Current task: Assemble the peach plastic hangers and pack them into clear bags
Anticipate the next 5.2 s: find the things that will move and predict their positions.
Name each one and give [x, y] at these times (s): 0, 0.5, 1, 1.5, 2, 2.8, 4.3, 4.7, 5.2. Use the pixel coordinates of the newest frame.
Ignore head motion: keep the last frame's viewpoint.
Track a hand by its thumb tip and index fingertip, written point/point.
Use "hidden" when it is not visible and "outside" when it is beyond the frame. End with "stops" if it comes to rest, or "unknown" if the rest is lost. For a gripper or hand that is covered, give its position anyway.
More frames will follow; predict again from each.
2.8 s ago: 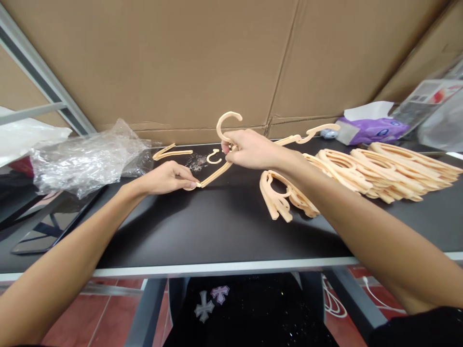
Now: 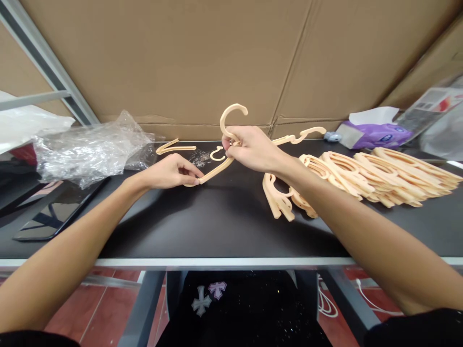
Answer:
peach folding hanger: [237, 147] [243, 133] [209, 88] [222, 115] [255, 106] [212, 153] [201, 188] [202, 191] [200, 192]
left hand: [199, 183]/[204, 182] [201, 174]/[201, 172] [193, 151]/[184, 161] [194, 161]/[183, 171] [186, 146]/[184, 140] [183, 157]/[193, 155] [207, 165]/[211, 167] [209, 185]/[209, 173] [210, 187]/[210, 182]
right hand: [232, 152]/[226, 152] [236, 139]/[227, 138] [230, 117]/[231, 103] [240, 105]/[241, 126] [254, 122]/[256, 129] [230, 158]/[232, 164] [221, 194]/[217, 168] [216, 203]/[207, 174] [219, 202]/[221, 193]

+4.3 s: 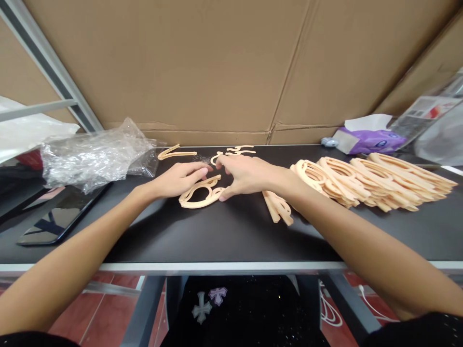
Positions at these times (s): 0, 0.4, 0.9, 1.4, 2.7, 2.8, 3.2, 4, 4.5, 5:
peach folding hanger: [202, 193] [203, 196] [201, 196] [209, 195] [279, 204] stops
peach hanger hook: [216, 159] [216, 159] [216, 159] [216, 159] [216, 159] [216, 159] [218, 161] [209, 172] [218, 176] [229, 168]
peach hanger arm: [180, 154] [180, 154] [180, 154] [180, 154] [180, 154] [158, 159] [176, 174] [194, 186] [192, 176] [212, 179]
left hand: [208, 170]/[212, 172] [210, 190]/[209, 177] [211, 192]/[211, 187] [207, 178]/[208, 174] [169, 166]/[174, 156] [171, 167]/[174, 165] [195, 172]/[198, 173] [205, 179]/[210, 176] [193, 182]/[201, 178] [199, 184]/[209, 179]
right hand: [222, 199]/[218, 173] [217, 207]/[208, 179] [220, 207]/[222, 198] [218, 212]/[209, 180] [236, 158]/[231, 158] [235, 162]/[227, 159] [225, 166]/[215, 165] [217, 180]/[218, 181] [226, 179]/[226, 184] [242, 163]/[240, 170]

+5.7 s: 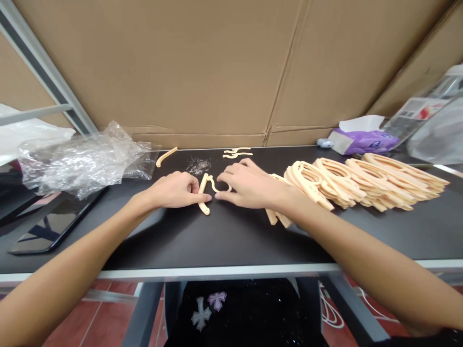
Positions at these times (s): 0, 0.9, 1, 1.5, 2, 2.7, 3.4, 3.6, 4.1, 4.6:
peach hanger hook: [218, 186] [230, 172] [230, 181] [234, 182] [231, 187] [228, 188] [223, 196] [222, 195] [222, 192] [230, 183]
peach hanger arm: [203, 194] [190, 171] [191, 173] [194, 183] [196, 186] [196, 187] [197, 184] [195, 182] [196, 181] [198, 192]
left hand: [211, 199]/[190, 200] [206, 185]/[198, 182] [207, 191]/[200, 188] [211, 201]/[210, 196] [213, 205]/[214, 199] [213, 208]/[216, 203] [213, 205]/[215, 200] [213, 202]/[213, 198] [214, 200]/[212, 196] [175, 149]/[176, 154]
right hand: [216, 194]/[223, 188] [232, 167]/[237, 178] [230, 170]/[235, 182] [230, 189]/[236, 191] [221, 196]/[233, 197] [220, 197]/[232, 194] [219, 196]/[226, 203] [220, 197]/[220, 204] [219, 192]/[229, 197] [222, 188]/[235, 194]

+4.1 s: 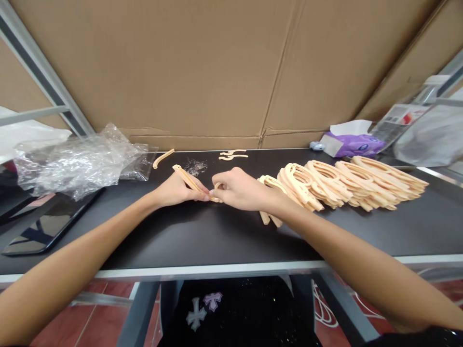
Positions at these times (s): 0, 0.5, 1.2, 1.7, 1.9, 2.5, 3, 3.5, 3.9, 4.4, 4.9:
peach hanger hook: [217, 193] [225, 184] [222, 184] [222, 181] [223, 180] [221, 187] [221, 198] [199, 154] [200, 158] [205, 174] [200, 187]
peach hanger arm: [192, 182] [194, 194] [188, 192] [187, 186] [192, 182] [206, 184] [200, 181] [198, 181] [195, 183] [192, 185] [188, 184]
peach hanger arm: [163, 157] [159, 155] [181, 165] [199, 167] [207, 171] [224, 161] [239, 148] [235, 176] [234, 171] [235, 162] [230, 162]
left hand: [210, 201]/[208, 197] [172, 151]/[173, 157] [168, 169]/[173, 168] [181, 164]/[181, 163] [193, 174]/[191, 172] [205, 184]/[206, 181] [208, 189]/[214, 183] [206, 175]/[207, 181] [210, 181]/[208, 182] [208, 187]/[209, 187] [200, 184]/[205, 186]
right hand: [214, 194]/[224, 198] [217, 189]/[230, 195] [214, 185]/[224, 195] [216, 184]/[217, 189] [216, 183]/[212, 176] [214, 170]/[212, 172] [227, 153]/[227, 162] [222, 172]/[232, 182] [224, 173]/[231, 177] [222, 163]/[227, 166] [221, 165]/[219, 169]

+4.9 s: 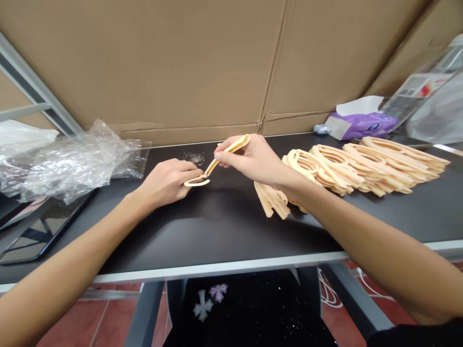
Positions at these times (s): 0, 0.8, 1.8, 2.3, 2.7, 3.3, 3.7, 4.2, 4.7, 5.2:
peach hanger hook: [197, 181] [203, 182] [195, 163] [181, 130] [192, 142] [189, 154] [186, 162] [161, 162] [149, 168] [152, 172]
peach hanger arm: [183, 179] [175, 177] [166, 170] [161, 166] [167, 172] [157, 186] [158, 185] [140, 193] [138, 196] [143, 191]
peach hanger arm: [226, 152] [223, 163] [229, 152] [211, 166] [215, 178] [211, 174] [211, 182] [201, 184] [200, 188] hidden
small peach hanger end piece: [232, 147] [232, 147] [232, 147] [232, 147] [229, 148] [226, 146] [224, 164] [231, 172] [231, 184] [228, 192]
left hand: [196, 178]/[202, 180] [200, 181]/[204, 185] [199, 172]/[201, 174] [184, 155]/[188, 158] [189, 162]/[192, 162] [203, 173]/[207, 165] [217, 182]/[218, 177] [215, 183]/[213, 187] [208, 187]/[214, 192] [211, 192]/[215, 197]
right hand: [216, 156]/[215, 161] [217, 166]/[213, 173] [221, 152]/[221, 159] [262, 92]/[261, 103] [235, 153]/[227, 150] [229, 149]/[231, 152] [227, 164]/[229, 171] [230, 172]/[233, 178] [231, 180]/[226, 187] [229, 188]/[225, 194]

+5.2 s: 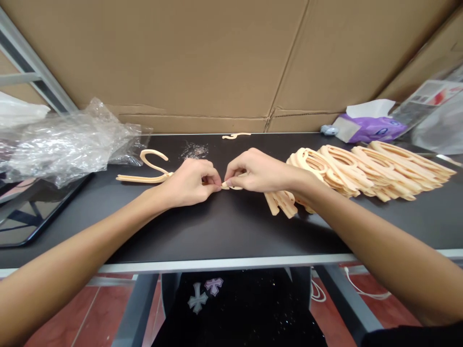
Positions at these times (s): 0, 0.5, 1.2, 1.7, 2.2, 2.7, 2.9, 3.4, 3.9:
peach hanger hook: [153, 159] [154, 156] [153, 154] [155, 153] [167, 164] [168, 166] [168, 166] [168, 168] [177, 119]
peach hanger arm: [142, 179] [143, 179] [141, 177] [140, 180] [140, 184] [129, 185] [129, 185] [144, 185] [154, 157]
small peach hanger end piece: [234, 186] [237, 187] [229, 184] [242, 176] [239, 174] [238, 175] [238, 175] [244, 173] hidden
small peach hanger end piece: [237, 135] [237, 135] [237, 135] [237, 135] [230, 142] [196, 135] [186, 137] [165, 133] [149, 117]
left hand: [214, 185]/[218, 191] [216, 186]/[219, 190] [217, 184]/[218, 183] [213, 182]/[218, 185] [213, 181]/[216, 185] [205, 157]/[196, 133] [197, 149]/[189, 142] [166, 133]/[173, 141] [155, 119]/[159, 123]
right hand: [234, 182]/[229, 188] [233, 185]/[233, 190] [239, 184]/[235, 190] [234, 133]/[233, 136] [228, 142]/[230, 144] [197, 121]/[197, 133] [187, 130]/[187, 144] [166, 181]/[179, 180] [180, 145]/[181, 143]

